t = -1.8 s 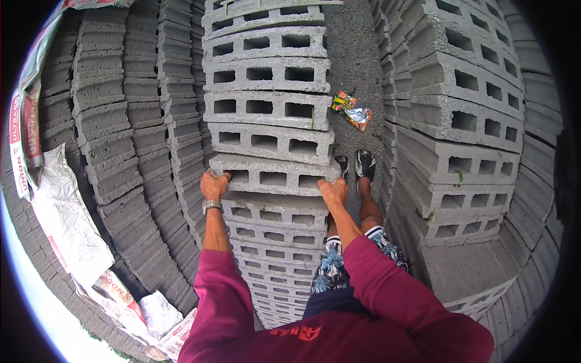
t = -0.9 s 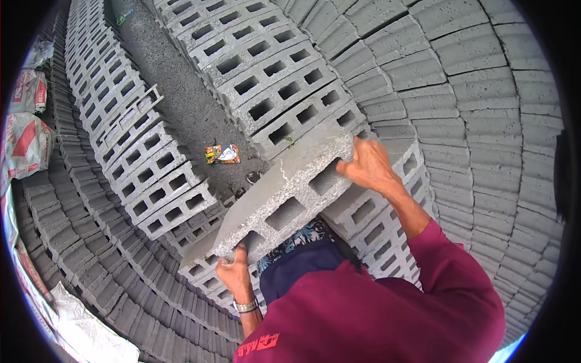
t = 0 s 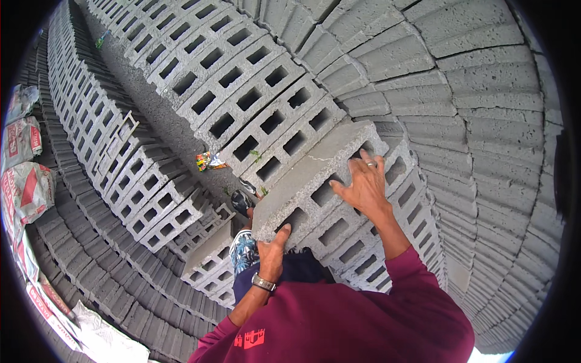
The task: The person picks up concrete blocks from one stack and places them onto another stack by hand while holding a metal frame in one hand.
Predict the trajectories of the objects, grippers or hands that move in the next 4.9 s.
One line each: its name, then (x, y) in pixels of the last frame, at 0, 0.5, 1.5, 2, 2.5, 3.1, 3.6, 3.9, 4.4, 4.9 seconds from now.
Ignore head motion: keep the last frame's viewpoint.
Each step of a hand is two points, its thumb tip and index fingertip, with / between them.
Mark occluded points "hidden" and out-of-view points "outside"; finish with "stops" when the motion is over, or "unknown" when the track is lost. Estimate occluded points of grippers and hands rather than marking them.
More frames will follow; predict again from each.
gray three-hole concrete block: (318, 184) (338, 172) (335, 181) stops
gray three-hole concrete block: (169, 228) (169, 228) (179, 225) (185, 228) (204, 242) (284, 170) (287, 170) (293, 164) (310, 150) (314, 148)
left hand: (287, 227)/(282, 223) (305, 219)/(301, 214) (162, 241)/(155, 246) (167, 251)/(167, 255) (188, 286)/(189, 287) (244, 219)/(240, 237) (251, 213)/(246, 209) (257, 213)/(255, 211) (275, 192)/(274, 199) (160, 229)/(162, 224)
right hand: (338, 180)/(354, 164) (355, 166)/(368, 152) (200, 213)/(215, 194) (207, 208)/(216, 201) (227, 218)/(238, 202) (346, 132)/(358, 127) (303, 163)/(319, 145) (313, 153)/(327, 144) (332, 136)/(345, 126) (335, 130)/(348, 114)

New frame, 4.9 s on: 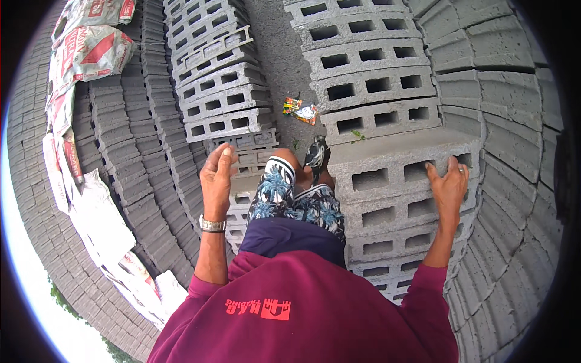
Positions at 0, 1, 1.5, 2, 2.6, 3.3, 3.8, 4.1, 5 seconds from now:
gray three-hole concrete block: (407, 166) (419, 175) stops
gray three-hole concrete block: (221, 125) (221, 125) (226, 134) (224, 150) (334, 125) (399, 130) (401, 127) (408, 128) (399, 129)
left hand: (230, 153)/(231, 147) (177, 141)/(176, 142) (200, 137)/(200, 137) (190, 175)/(191, 178) (267, 158)/(259, 168) (340, 149)/(321, 163) (352, 161)/(332, 160) (356, 159)/(336, 150) (354, 161)/(331, 149)
right hand: (433, 164)/(450, 159) (246, 129)/(258, 127) (228, 131)/(243, 133) (235, 147)/(250, 146) (353, 128)/(377, 128) (419, 135)/(436, 140) (427, 138)/(445, 145) (432, 135)/(450, 136) (434, 136)/(445, 141)

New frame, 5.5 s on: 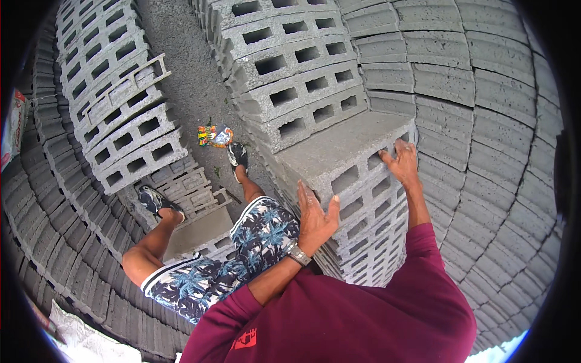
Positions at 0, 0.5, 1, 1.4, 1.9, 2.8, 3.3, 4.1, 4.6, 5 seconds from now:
gray three-hole concrete block: (359, 152) hidden hidden hidden (372, 152) stops
gray three-hole concrete block: (138, 164) (138, 164) (139, 168) (155, 174) (176, 195) (336, 118) (343, 121) (356, 121) stops
gray three-hole concrete block: (124, 141) (124, 141) (124, 141) (124, 141) (124, 141) (124, 141) (124, 141) (130, 143) (137, 146) (147, 181)
left hand: (333, 200)/(303, 185) (103, 190)/(98, 194) (115, 183)/(113, 184) (132, 208)/(129, 218) (143, 262)/(140, 260) (288, 143)/(272, 155) (306, 150)/(284, 161) (105, 163)/(98, 168) (112, 172)/(109, 178) (119, 236)/(119, 240)
right hand: (384, 153)/(396, 146) (189, 192)/(195, 179) (144, 165)/(163, 158) (166, 164)/(177, 156) (189, 191)/(206, 159) (355, 114)/(366, 109) (368, 119)/(380, 110) (138, 142)/(155, 133) (150, 139)/(163, 136) (158, 170)/(174, 163)

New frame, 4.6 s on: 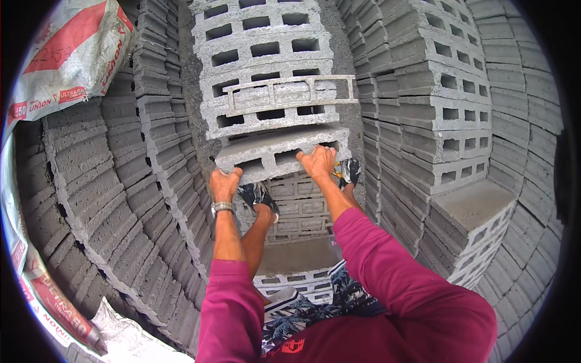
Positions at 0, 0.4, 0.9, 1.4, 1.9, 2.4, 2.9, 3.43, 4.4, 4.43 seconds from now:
gray three-hole concrete block: (281, 154) (320, 215) (453, 195) (480, 186) (477, 187) (487, 183) (476, 167) stops
ladder-shaped metal frame: (290, 93) (290, 93) (290, 93) (290, 93) (290, 93) (290, 93) (290, 93) (300, 77) (220, 43) (220, 43)
left hand: (240, 170)/(229, 174) (263, 263)/(251, 263) (414, 240)/(399, 239) (463, 204)/(444, 210) (464, 205)/(445, 203) (470, 214)/(449, 194) (280, 175)/(273, 172) (315, 138)/(306, 133) (341, 106)/(335, 107) (340, 108)/(334, 110)
right hand: (301, 155)/(314, 156) (344, 211)/(357, 207) (485, 208)/(487, 203) (497, 193)/(499, 192) (494, 192)/(498, 188) (510, 188)/(516, 186) (339, 123)/(343, 109) (326, 82)/(333, 79) (232, 62)/(243, 77) (234, 61)/(245, 76)

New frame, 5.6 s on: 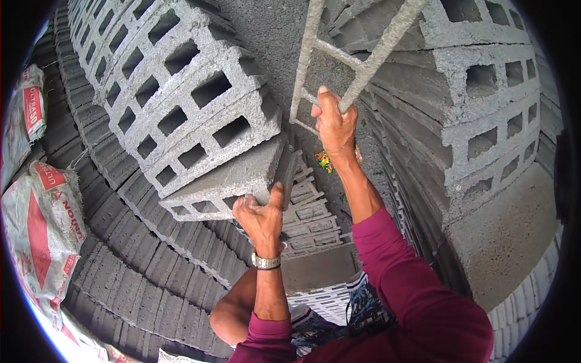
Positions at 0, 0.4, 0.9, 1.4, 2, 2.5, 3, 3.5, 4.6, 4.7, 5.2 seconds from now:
gray three-hole concrete block: (194, 155) (194, 155) (194, 155) (194, 155) (192, 158) (197, 170) (195, 171) (202, 162) (201, 164) (199, 165) (185, 170)
ladder-shaped metal frame: (340, 59) (312, 79) (325, 67) (332, 73) (334, 35) (321, 13) (305, 21) (279, 52) (294, 43) (295, 39) (310, 14)
left hand: (277, 185)/(259, 207) (278, 197)/(260, 217) (282, 208)/(265, 226) (293, 188)/(276, 202) (268, 111)/(249, 130) (263, 153)/(241, 177) (264, 157)/(244, 179) (269, 156)/(247, 180) (271, 147)/(248, 174) (273, 143)/(249, 167) (247, 73)/(229, 94)
right hand: (320, 97)/(317, 107) (309, 110)/(306, 131) (314, 100)/(309, 123) (323, 105)/(320, 126) (322, 78)/(319, 105) (307, 46)/(303, 74) (291, 59)/(289, 82) (293, 77)/(294, 95) (299, 70)/(299, 90) (299, 68)/(298, 88) (309, 55)/(309, 81)

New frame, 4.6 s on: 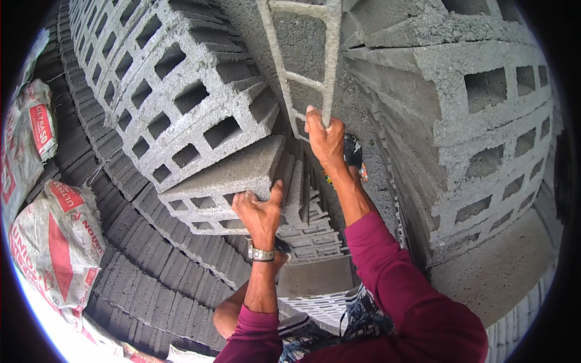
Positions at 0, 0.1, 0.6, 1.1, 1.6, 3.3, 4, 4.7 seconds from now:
gray three-hole concrete block: (214, 191) (212, 193) (203, 202) stops
gray three-hole concrete block: (187, 155) (187, 155) (186, 156) (198, 142) (198, 141) (224, 119) (197, 160) (197, 165)
ladder-shaped metal frame: (306, 77) (306, 74) (323, 56) (77, 90) (115, 76) (85, 148) (308, 38) (283, 29)
left hand: (280, 181)/(258, 205) (282, 178)/(259, 198) (258, 110)/(240, 128) (273, 102)/(259, 114) (274, 101)/(262, 113) (297, 91)/(293, 98) (270, 127)/(256, 139) (268, 159)/(247, 177)
right hand: (310, 109)/(309, 127) (309, 109)/(308, 126) (319, 104)/(318, 128) (94, 111)/(129, 126) (147, 101)/(185, 113) (102, 157)/(128, 160) (305, 84)/(305, 111) (294, 58)/(296, 80)

